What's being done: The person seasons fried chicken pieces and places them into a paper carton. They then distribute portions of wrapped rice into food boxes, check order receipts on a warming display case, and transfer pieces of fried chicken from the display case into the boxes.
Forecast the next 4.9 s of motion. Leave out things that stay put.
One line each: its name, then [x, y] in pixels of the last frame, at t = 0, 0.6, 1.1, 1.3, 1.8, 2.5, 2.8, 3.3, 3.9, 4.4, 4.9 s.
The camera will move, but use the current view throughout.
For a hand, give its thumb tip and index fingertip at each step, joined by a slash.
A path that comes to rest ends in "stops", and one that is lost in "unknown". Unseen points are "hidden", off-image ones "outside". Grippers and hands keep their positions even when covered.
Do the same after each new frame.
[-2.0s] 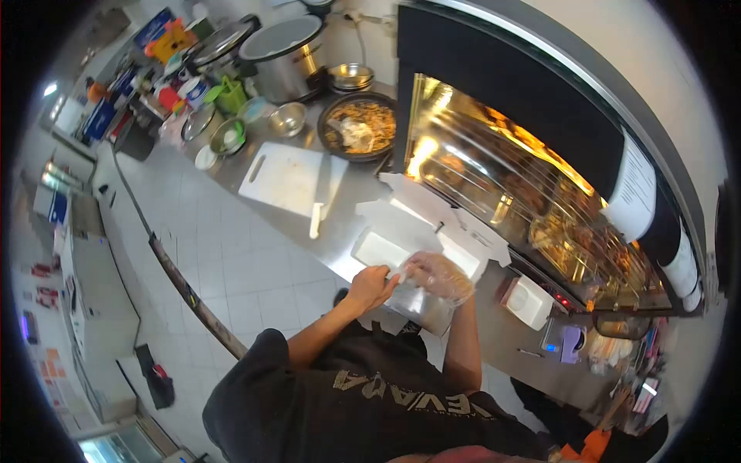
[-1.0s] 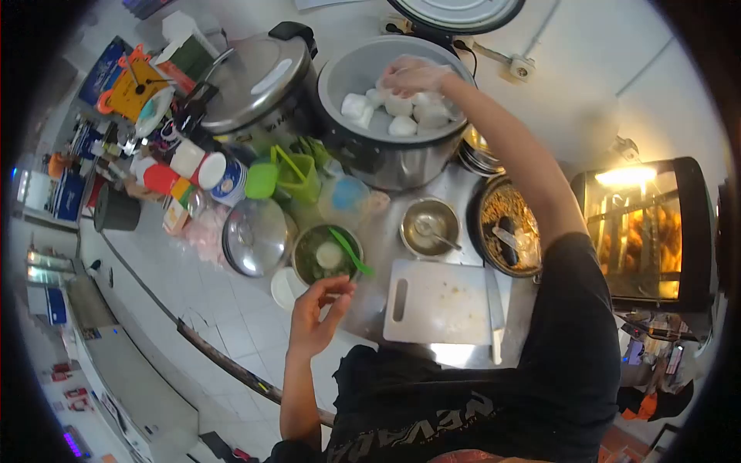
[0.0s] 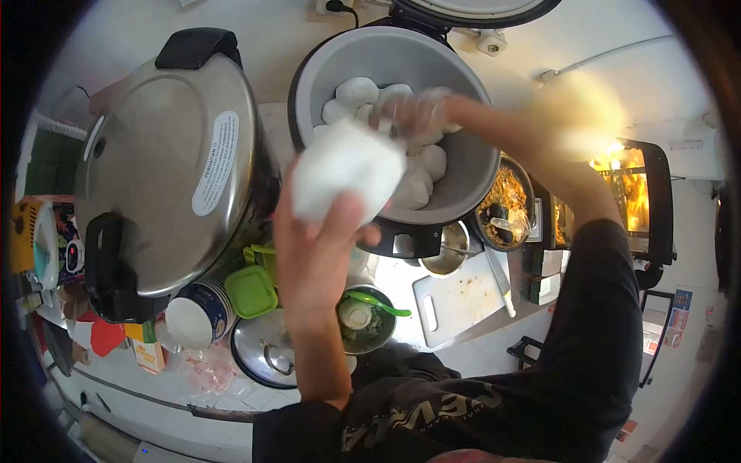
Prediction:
wrapped white rice portion: [346, 171] [278, 338] [268, 372] [275, 381] [482, 362] [576, 288] [571, 307] hidden hidden hidden hidden
wrapped white rice portion: hidden hidden hidden [399, 133] [583, 313] [589, 267] [563, 260] stops
wrapped white rice portion: hidden [334, 140] [337, 152] [379, 124] [582, 306] [588, 291] [591, 285] [594, 275] [583, 270] [623, 282] [653, 291]
left hand: [350, 194]/[335, 147] [264, 368]/[260, 323] [259, 399]/[254, 353] [273, 410]/[259, 361] [494, 379]/[469, 340] [572, 301]/[576, 283] [572, 313]/[571, 298] [582, 284]/[571, 270] [566, 304]/[568, 289] [622, 281]/[624, 275] [667, 263]/[672, 253]
right hand: [399, 135]/[380, 126] [326, 143]/[331, 138] [334, 165]/[319, 154] [400, 139]/[377, 127] [577, 322]/[576, 305] [586, 273]/[584, 265] [568, 262]/[568, 257] [582, 260]/[574, 259] [547, 270]/[541, 266] [612, 279]/[605, 279] [578, 303]/[574, 306]

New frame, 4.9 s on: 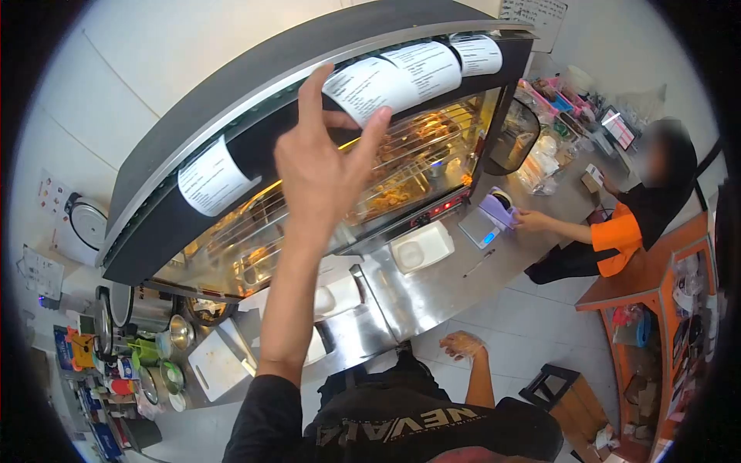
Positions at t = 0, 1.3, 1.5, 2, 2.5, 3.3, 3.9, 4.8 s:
printed order receipt: [214, 177] [214, 177] [221, 179] [229, 181] [226, 186] [213, 369] [189, 380] [202, 364]
sliding glass door with handle: [237, 255] [237, 255] [237, 255] [237, 255] [237, 255] [252, 255] [292, 250] [374, 205]
left hand: [383, 115]/[327, 80] [225, 211]/[179, 219] [230, 215]/[188, 219] [235, 233]/[207, 232] [234, 236]/[191, 231] [235, 388]/[201, 361] [204, 405]/[179, 371] [216, 388]/[190, 354]
right hand: [442, 343]/[443, 349] [461, 369]/[462, 370] [459, 339]/[457, 339] [451, 365]/[451, 365] [447, 353]/[445, 355] [219, 309]/[225, 300] [231, 280]/[244, 276] [314, 236]/[338, 237]

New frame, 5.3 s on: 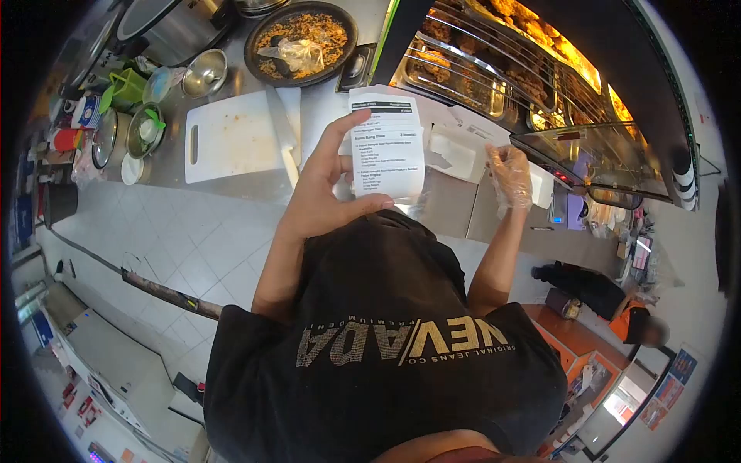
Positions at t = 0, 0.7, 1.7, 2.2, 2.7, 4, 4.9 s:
wrapped white rice portion: hidden [373, 177] [373, 177] [373, 177] [448, 202] [449, 194] [449, 194]
open paper food box, white inside: [395, 180] [395, 180] [395, 180] [383, 181] [459, 200] [464, 195] [464, 195]
printed order receipt: [387, 145] [351, 212] [393, 259] hidden hidden [375, 299] [407, 292]
small digital scale with blue display: [558, 207] [558, 207] [498, 227] [443, 210] stops
sliding glass door with handle: [572, 131] [572, 131] [572, 131] [572, 131] [572, 131] [572, 131] [552, 124]
left hand: [390, 203]/[366, 114] [343, 216]/[350, 197] [388, 241]/[372, 246] [359, 173]/[350, 178] [437, 202]/[426, 207] [365, 293]/[362, 286] [396, 289]/[390, 281]
right hand: [487, 147]/[493, 161] [481, 215]/[483, 220] [505, 229]/[508, 219] [412, 197]/[416, 202] [488, 212]/[490, 214] [572, 224]/[569, 226] [614, 178]/[617, 178]

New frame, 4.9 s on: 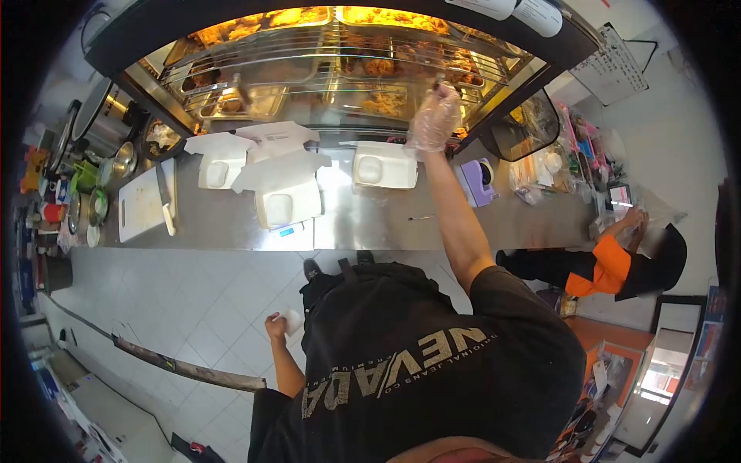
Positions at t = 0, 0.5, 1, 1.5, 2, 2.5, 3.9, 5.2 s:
printed order receipt: [292, 321] [292, 328] [296, 345] [286, 342] [276, 335] [281, 342] [286, 344] [287, 348]
sliding glass door with handle: [347, 90] [249, 93] [249, 93] [249, 93] [249, 93] [249, 93] hidden hidden
handful of small fried chicken bits: hidden hidden hidden hidden [415, 23] [301, 200] stops
handful of small fried chicken bits: hidden hidden hidden hidden hidden hidden [434, 24] [317, 181]
left hand: [282, 319]/[277, 312] [282, 327]/[277, 321] [288, 345]/[282, 340] [277, 343]/[271, 337] [266, 335]/[263, 330] [271, 342]/[267, 336] [277, 346]/[273, 341] [277, 347]/[274, 344]
right hand: [435, 93]/[440, 89] [383, 33]/[386, 24] [403, 12]/[406, 8] outside [413, 0]/outside [292, 193]/[300, 189] [442, 15]/[432, 15] [304, 176]/[305, 174]

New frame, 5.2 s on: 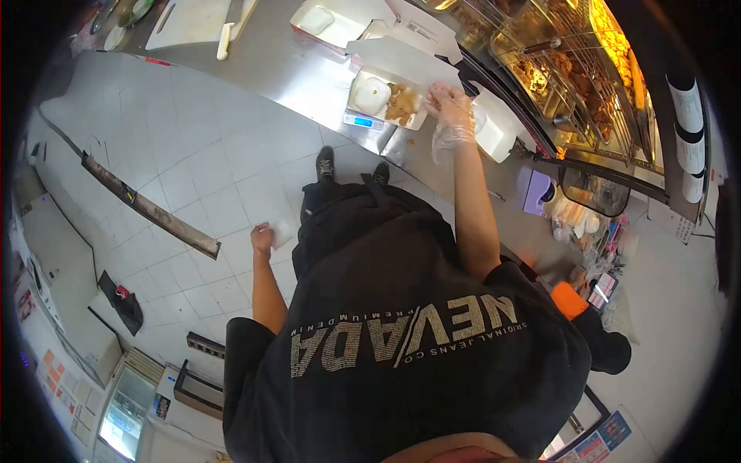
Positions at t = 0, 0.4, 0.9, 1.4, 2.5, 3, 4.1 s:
handful of small fried chicken bits: [440, 102] [435, 102] [415, 101] [449, 122] [433, 107] [464, 152] [465, 132]
right hand: [433, 88]/[430, 86] [436, 88]/[431, 86] [411, 88]/[409, 88] [461, 108]/[458, 100] [416, 109]/[422, 110] [474, 135]/[464, 135] [457, 115]/[454, 121]

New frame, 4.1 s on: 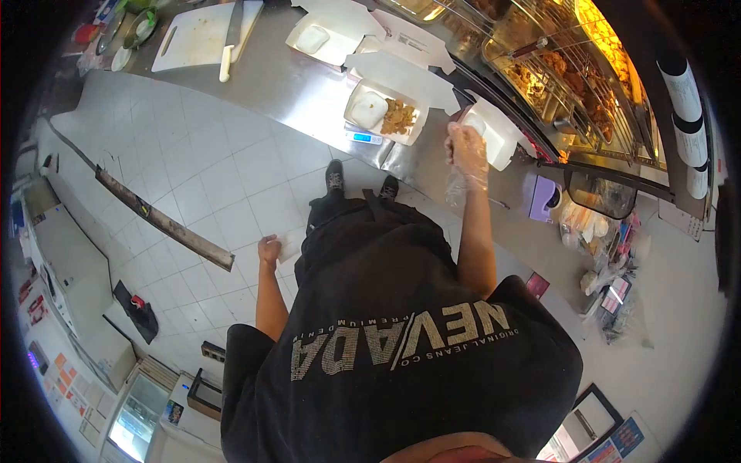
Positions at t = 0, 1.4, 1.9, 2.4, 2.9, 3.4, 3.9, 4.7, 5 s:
wrapped white rice portion: [368, 109] [368, 109] [438, 175] [451, 169] [447, 162] stops
open paper food box, white inside: [384, 112] [384, 112] [450, 184] [465, 178] [463, 166] stops
printed order receipt: [288, 245] [281, 222] [285, 191] [290, 152] [300, 104] [279, 46] [286, 60] [273, 72] [266, 79]
sliding glass door with handle: hidden hidden hidden hidden outside outside [528, 30] [519, 13] [519, 13]
handful of small fried chicken bits: [397, 117] [397, 117] [456, 191] [471, 183] [466, 175] stops
left hand: [278, 243]/[276, 235] [273, 213]/[274, 208] [436, 169]/[425, 166] [430, 162]/[428, 157] [296, 103]/[292, 95] [283, 34]/[280, 34] [300, 38]/[294, 44] [290, 49]/[288, 53] [291, 43]/[289, 48]
right hand: [449, 127]/[448, 132] [435, 125]/[435, 127] [454, 215]/[461, 215] [487, 201]/[485, 208] [373, 19]/[381, 22] outside [458, 1]/[466, 21] outside outside

